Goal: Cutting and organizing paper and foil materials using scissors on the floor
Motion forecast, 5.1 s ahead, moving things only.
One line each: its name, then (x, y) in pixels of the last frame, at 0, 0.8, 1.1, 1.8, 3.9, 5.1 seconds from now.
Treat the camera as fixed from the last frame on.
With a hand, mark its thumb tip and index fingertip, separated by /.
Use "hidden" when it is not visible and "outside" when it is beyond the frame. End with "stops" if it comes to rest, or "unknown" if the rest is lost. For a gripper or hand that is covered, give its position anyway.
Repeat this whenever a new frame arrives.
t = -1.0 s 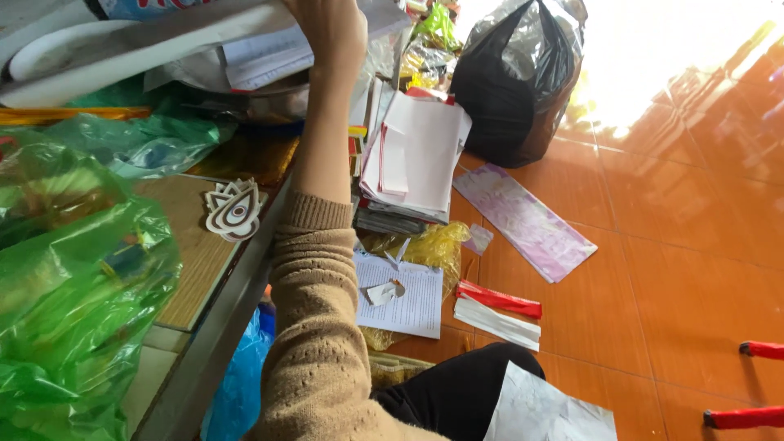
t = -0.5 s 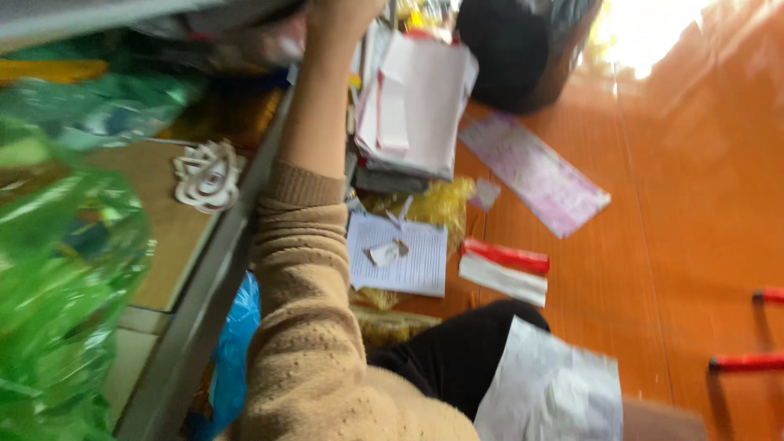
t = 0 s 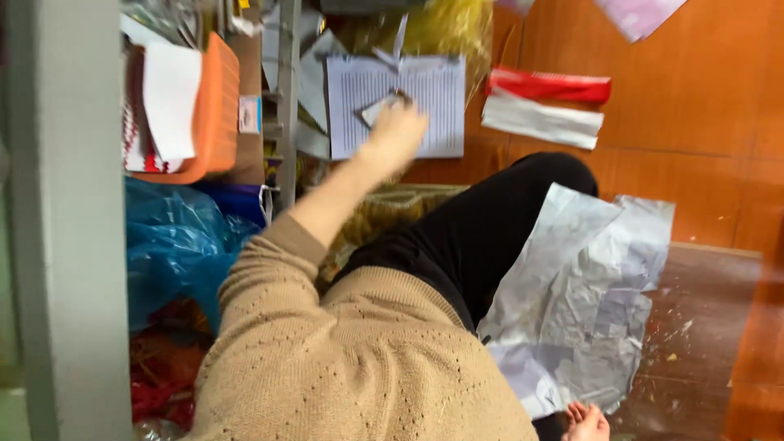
printed paper sheets with yellow foil: (396, 107) (387, 109) (386, 78) (393, 96) hidden hidden
crumpled grey-white paper sheet: (578, 300) (571, 305) (567, 306) (573, 299) (587, 365) outside
left hand: (401, 138)/(411, 140) (370, 165)/(384, 127) (344, 106)/(362, 109) (373, 129)/(383, 117) (572, 238)/(605, 241) outside
right hand: (594, 407)/(591, 406) (566, 397)/(564, 400) (565, 396)/(563, 400) (566, 392)/(564, 394) (507, 374)/(510, 378) outside

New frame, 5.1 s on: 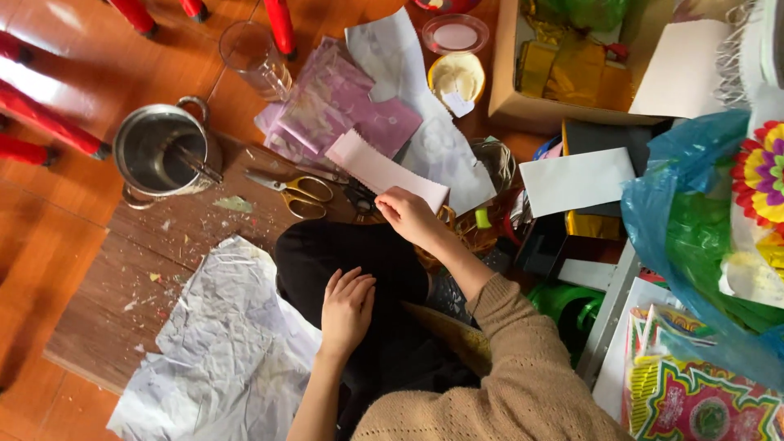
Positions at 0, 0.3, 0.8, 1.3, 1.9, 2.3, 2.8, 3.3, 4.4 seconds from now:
stack of pale pink paper strips: (386, 172) (386, 172) (376, 177) (369, 178) (358, 149) (387, 151) stops
right hand: (377, 207)/(374, 203) (380, 225)/(379, 223) (396, 189)/(405, 172) (378, 188)/(386, 178) (375, 167)/(378, 161) (403, 144)/(406, 125) (480, 114)/(502, 97) (532, 40)/(522, 46) (552, 30)/(546, 22)

